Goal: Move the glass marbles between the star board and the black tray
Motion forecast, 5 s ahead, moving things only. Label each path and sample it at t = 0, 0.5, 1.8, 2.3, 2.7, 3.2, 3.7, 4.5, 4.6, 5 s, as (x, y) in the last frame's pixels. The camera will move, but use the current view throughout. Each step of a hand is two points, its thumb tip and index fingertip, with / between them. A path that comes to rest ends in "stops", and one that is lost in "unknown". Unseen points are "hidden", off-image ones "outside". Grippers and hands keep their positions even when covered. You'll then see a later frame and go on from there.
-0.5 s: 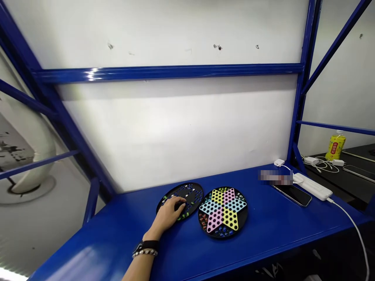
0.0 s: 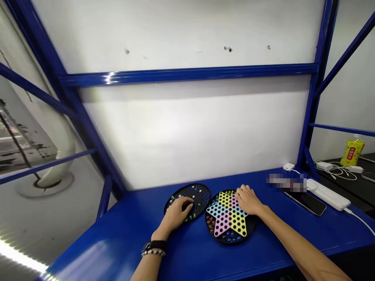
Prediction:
bunch of green marbles: (189, 218) (189, 218) (192, 210) (188, 206) (251, 201) (255, 210) (251, 224) stops
left hand: (192, 206)/(193, 205) (193, 206)/(192, 204) (198, 202)/(196, 215) (196, 195)/(191, 212) (250, 186)/(252, 205) (262, 202)/(259, 214) (208, 200)/(210, 199) (176, 200)/(176, 198) (176, 197)/(175, 197) (216, 198)/(216, 199)
right hand: (236, 194)/(239, 200) (256, 188)/(253, 189) (248, 192)/(248, 196) stops

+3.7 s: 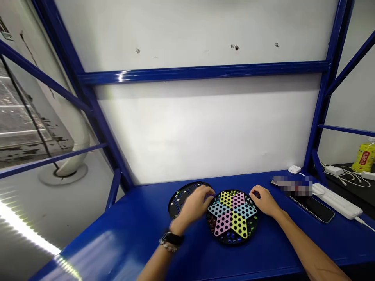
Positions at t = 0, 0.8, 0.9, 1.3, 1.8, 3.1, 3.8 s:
orange marble: (184, 216) (184, 216) (184, 216) (184, 216) (184, 216) (230, 216) (253, 229)
left hand: (209, 196)/(212, 196) (178, 194)/(179, 192) (179, 192)/(179, 191) (218, 195)/(218, 196) (249, 223)/(249, 219) (231, 216)/(231, 221) (194, 217)/(193, 214)
right hand: (250, 193)/(251, 198) (250, 195)/(251, 200) (250, 194)/(251, 199) (251, 193)/(252, 198) (251, 193)/(252, 198) (252, 201)/(251, 194) (255, 193)/(253, 193)

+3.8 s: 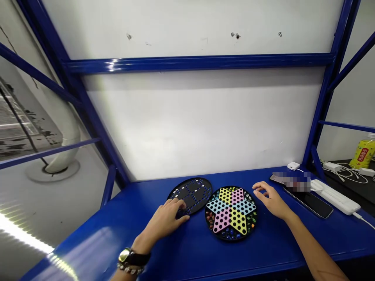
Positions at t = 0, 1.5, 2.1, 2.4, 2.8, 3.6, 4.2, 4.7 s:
round black tray with printed game back: (190, 196) (229, 212) (231, 211) (229, 211) (229, 212) (232, 212) (163, 187) (175, 211)
left hand: (193, 214)/(191, 211) (216, 193)/(215, 192) (217, 193)/(214, 196) (216, 194)/(213, 196) (216, 193)/(213, 196) (215, 189)/(212, 197) (178, 201)/(171, 205) (213, 219)/(214, 219)
right hand: (255, 190)/(252, 189) (253, 190)/(261, 180) (255, 188)/(259, 177) (236, 211)/(241, 191) (237, 209)/(241, 191) (246, 197)/(248, 195) (259, 182)/(259, 191) (247, 192)/(249, 198)

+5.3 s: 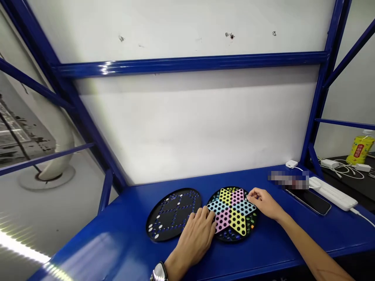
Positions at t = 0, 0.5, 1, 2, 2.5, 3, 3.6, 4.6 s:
bunch of red marbles: hidden hidden (210, 230) (191, 213) (194, 211) stops
left hand: (214, 222)/(214, 222) (216, 220)/(214, 227) (217, 226)/(209, 236) (198, 205)/(195, 218) (192, 207)/(196, 206) (205, 223)/(203, 223) (206, 227)/(209, 231) (230, 245)/(233, 235)

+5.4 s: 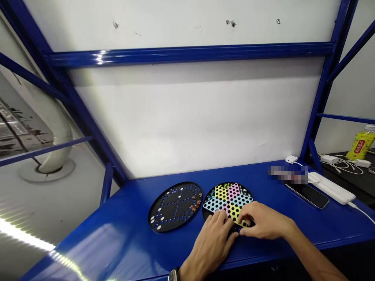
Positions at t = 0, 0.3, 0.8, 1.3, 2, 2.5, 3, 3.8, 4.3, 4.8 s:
bunch of blue marbles: hidden hidden hidden hidden hidden (243, 208) (241, 210) (247, 201) (244, 208) (241, 212)
left hand: (235, 233)/(234, 228) (237, 235)/(233, 228) (235, 233)/(234, 231) (235, 233)/(232, 236) (236, 238)/(230, 236) (228, 208)/(225, 222) (238, 208)/(238, 212) (238, 234)/(233, 238) (236, 227)/(231, 234) (223, 200)/(222, 219)
right hand: (242, 229)/(241, 225) (241, 232)/(239, 233) (241, 229)/(240, 235) (243, 231)/(238, 236) (235, 218)/(240, 221) (238, 195)/(236, 198) (236, 194)/(239, 205) (245, 185)/(245, 194) (239, 192)/(240, 199) (234, 195)/(235, 204)

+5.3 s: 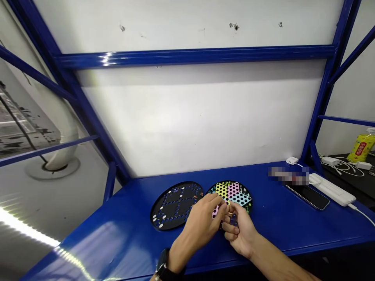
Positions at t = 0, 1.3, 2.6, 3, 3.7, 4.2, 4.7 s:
bunch of blue marbles: (233, 219) (237, 212) (193, 207) (178, 216) hidden hidden hidden
left hand: (224, 206)/(224, 215) (230, 229)/(230, 230) (188, 200)/(189, 193) (160, 197)/(165, 195) (208, 196)/(213, 193) (215, 188)/(211, 190) (215, 188)/(211, 195)
right hand: (228, 200)/(228, 213) (233, 197)/(234, 206) (191, 189)/(189, 199) (170, 222)/(172, 218) (229, 175)/(230, 179) (233, 179)/(235, 184) (233, 181)/(236, 186)

